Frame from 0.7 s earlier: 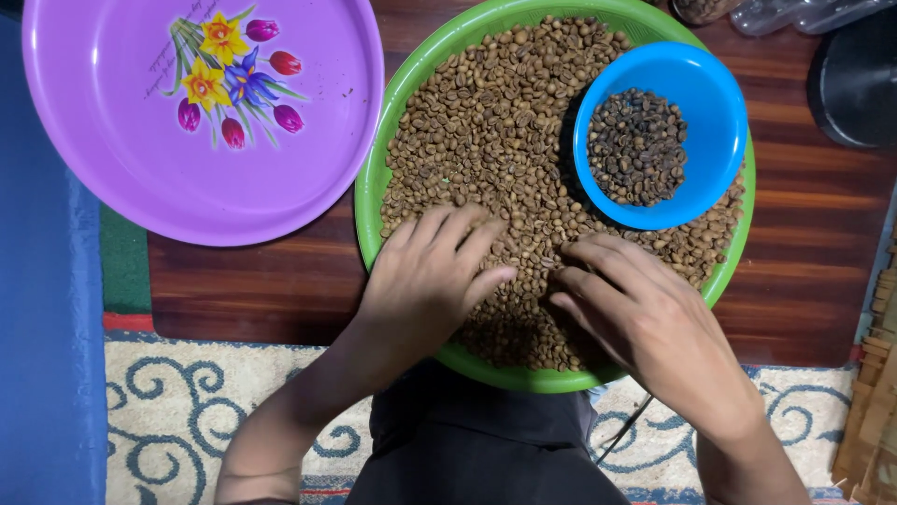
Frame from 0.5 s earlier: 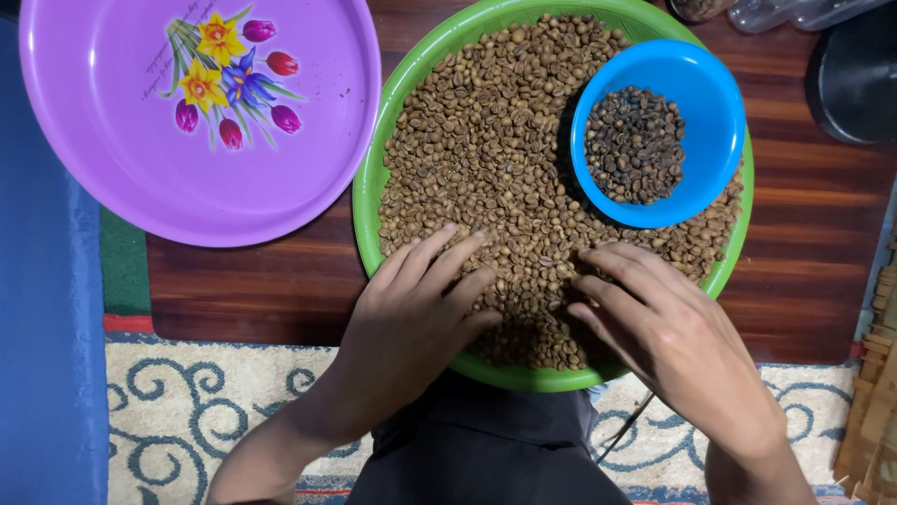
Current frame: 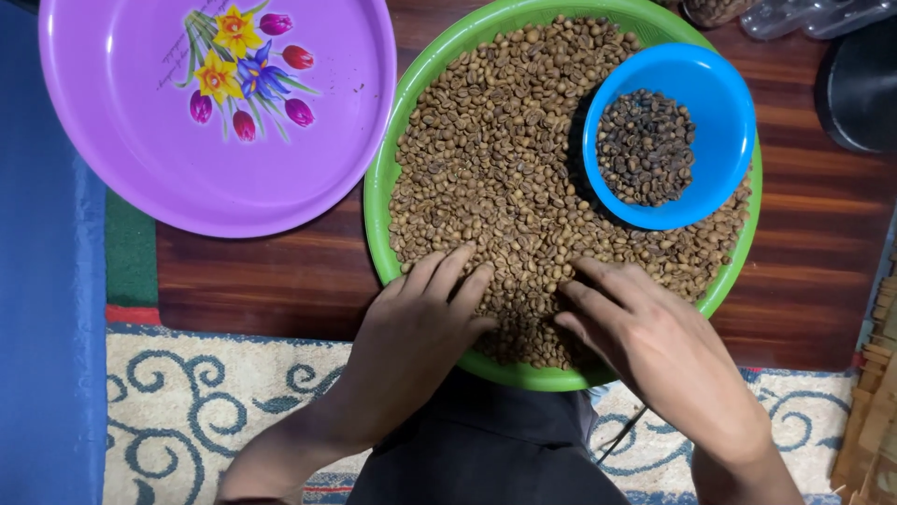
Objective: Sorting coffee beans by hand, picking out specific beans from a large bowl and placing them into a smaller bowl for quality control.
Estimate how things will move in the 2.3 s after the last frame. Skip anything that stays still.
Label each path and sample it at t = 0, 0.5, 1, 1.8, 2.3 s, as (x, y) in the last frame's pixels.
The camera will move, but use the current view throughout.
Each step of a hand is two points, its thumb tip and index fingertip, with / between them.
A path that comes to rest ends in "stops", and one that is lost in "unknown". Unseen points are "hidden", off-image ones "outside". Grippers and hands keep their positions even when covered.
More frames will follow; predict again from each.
left hand: (492, 326)/(486, 267) (440, 220)/(435, 179) (443, 262)/(461, 237) (436, 177)/(450, 170) (446, 187)/(441, 172)
right hand: (560, 328)/(564, 281) (462, 253)/(464, 184) (533, 271)/(510, 229) (502, 194)/(494, 192) (494, 181)/(489, 186)

